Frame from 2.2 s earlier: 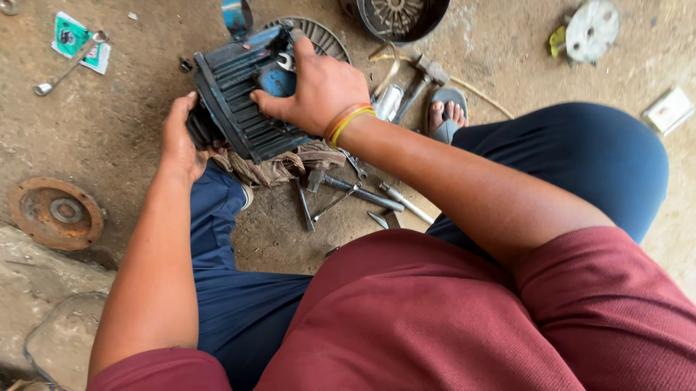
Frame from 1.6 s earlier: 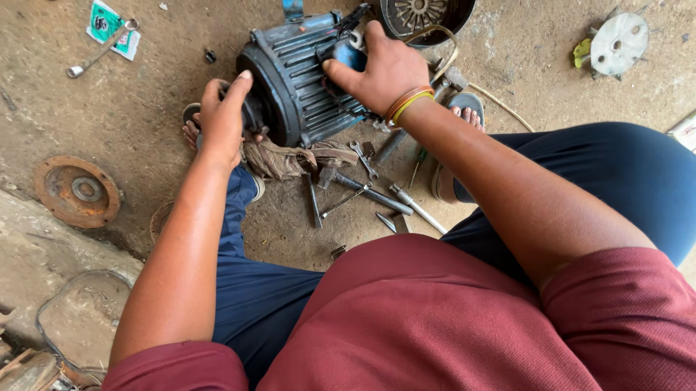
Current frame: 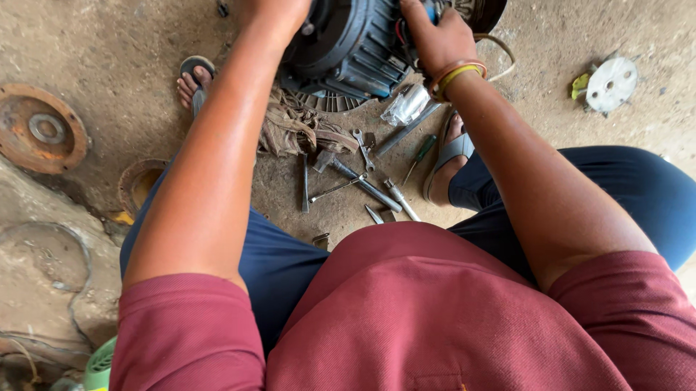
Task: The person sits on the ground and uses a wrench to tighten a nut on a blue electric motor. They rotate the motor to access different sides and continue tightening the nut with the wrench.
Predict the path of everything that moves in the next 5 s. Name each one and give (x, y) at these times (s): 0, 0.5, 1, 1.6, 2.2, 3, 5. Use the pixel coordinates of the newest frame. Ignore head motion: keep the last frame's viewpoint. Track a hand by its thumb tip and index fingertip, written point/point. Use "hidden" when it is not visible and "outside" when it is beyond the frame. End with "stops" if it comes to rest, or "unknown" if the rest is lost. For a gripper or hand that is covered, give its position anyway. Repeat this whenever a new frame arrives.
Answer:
blue electric motor: (346, 43) (347, 39) (342, 48) (320, 42) (317, 52) (338, 33) (333, 25)
right hand: outside/(437, 27) (399, 37)/(420, 70) (381, 56)/(408, 71) (346, 53)/(398, 65) (340, 55)/(390, 53) outside/(419, 0) (379, 52)/(381, 71)

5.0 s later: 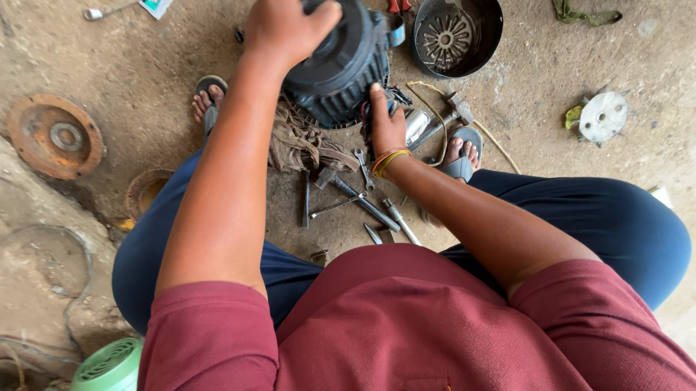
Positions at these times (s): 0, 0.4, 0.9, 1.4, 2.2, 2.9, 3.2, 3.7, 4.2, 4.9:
blue electric motor: (337, 60) (330, 62) (335, 68) (356, 75) (321, 81) (344, 73) (352, 65) (342, 71) (339, 76) (341, 80)
small open-end steel wrench: hidden hidden hidden hidden hidden hidden hidden (453, 74) (431, 153) (410, 153)
right hand: (377, 86)/(380, 102) (374, 64)/(401, 70) (385, 51)/(400, 49) (404, 39)/(417, 44) (377, 64)/(400, 78) (397, 41)/(415, 70) outside/(439, 7) (458, 33)/(438, 32) (427, 140)/(413, 132) (405, 145)/(398, 136)

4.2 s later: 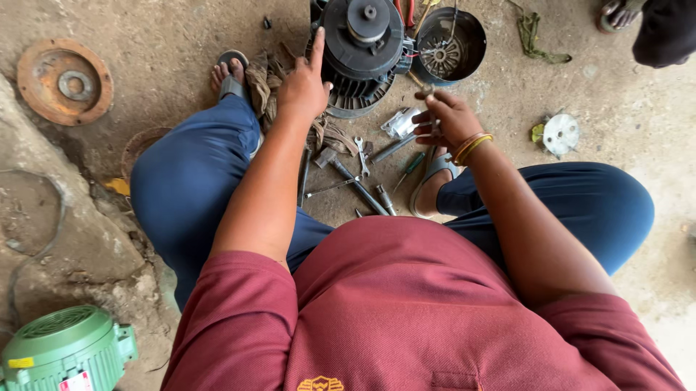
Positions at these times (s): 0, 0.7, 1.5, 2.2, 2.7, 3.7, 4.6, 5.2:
small open-end steel wrench: (433, 114) (412, 122) (402, 80) (403, 89) (402, 93) (421, 114) (424, 128) (418, 128)
left hand: (329, 86)/(317, 28) (339, 95)/(312, 37) (363, 81)/(357, 7) (367, 91)/(362, 6) (369, 85)/(365, 3) (386, 39)/outside (374, 33)/(337, 3) (378, 35)/outside
right hand: (432, 100)/(418, 97) (410, 112)/(402, 108) (395, 83)/(399, 84) (391, 89)/(403, 89) (389, 92)/(403, 95) (414, 116)/(427, 124) (415, 130)/(427, 134) (409, 134)/(423, 138)

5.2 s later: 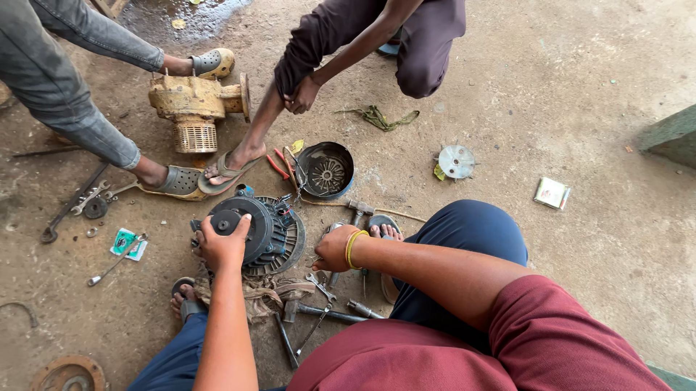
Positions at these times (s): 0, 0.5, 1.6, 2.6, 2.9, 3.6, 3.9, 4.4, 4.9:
small open-end steel wrench: (321, 258) hidden (317, 254) (324, 258) (325, 261) (339, 255) (335, 248) (327, 231) (290, 190)
left hand: (249, 218)/(211, 216) (251, 222)/(206, 211) (267, 225)/(200, 242) (274, 232)/(207, 250) (273, 231)/(206, 248) (264, 255)/(199, 236) (252, 266)/(196, 225) (258, 252)/(208, 212) (259, 249)/(229, 199)
right hand: (314, 270)/(332, 260) (317, 267)/(331, 255) (314, 270)/(329, 255) (317, 270)/(331, 256) (321, 270)/(335, 255) (336, 267)/(338, 251) (338, 257)/(339, 250) (325, 236)/(327, 229) (286, 197)/(286, 192)

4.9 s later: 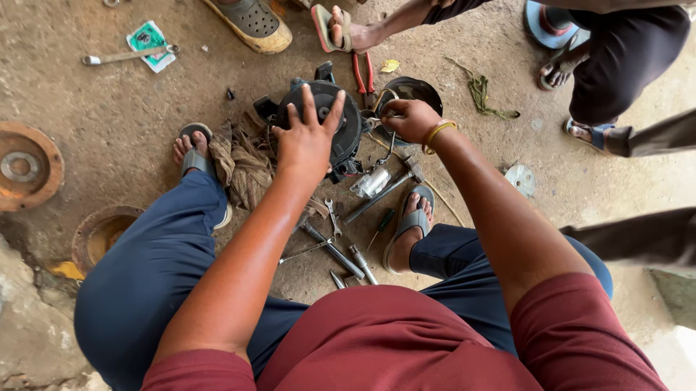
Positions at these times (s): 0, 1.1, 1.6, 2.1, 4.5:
small open-end steel wrench: (388, 117) (382, 128) (385, 127) (383, 115) (376, 240)
right hand: (382, 121)/(380, 115) (376, 129)/(381, 138) (383, 126)/(387, 122) (380, 116)/(386, 112) (369, 229)/(373, 227)

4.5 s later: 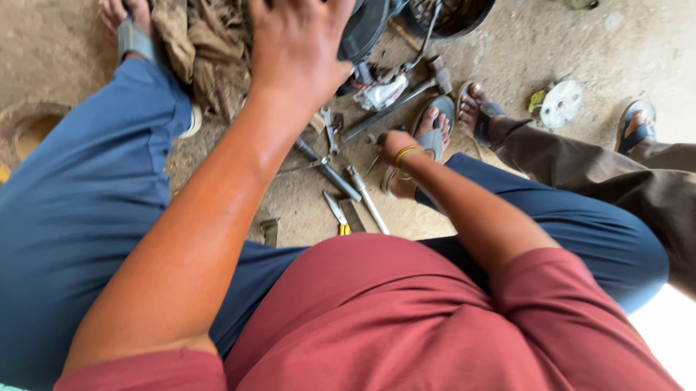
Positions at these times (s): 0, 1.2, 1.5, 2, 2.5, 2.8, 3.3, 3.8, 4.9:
long metal-handled hammer: (400, 102) (486, 75) (678, 39) (481, 35) (475, 38) (437, 42) outside outside outside
right hand: (370, 144)/(375, 141) (495, 42)/(480, 56) (633, 52)/(586, 42) (490, 16)/(469, 36) (477, 27)/(454, 50) (432, 19)/(432, 39) outside/(435, 15) outside outside

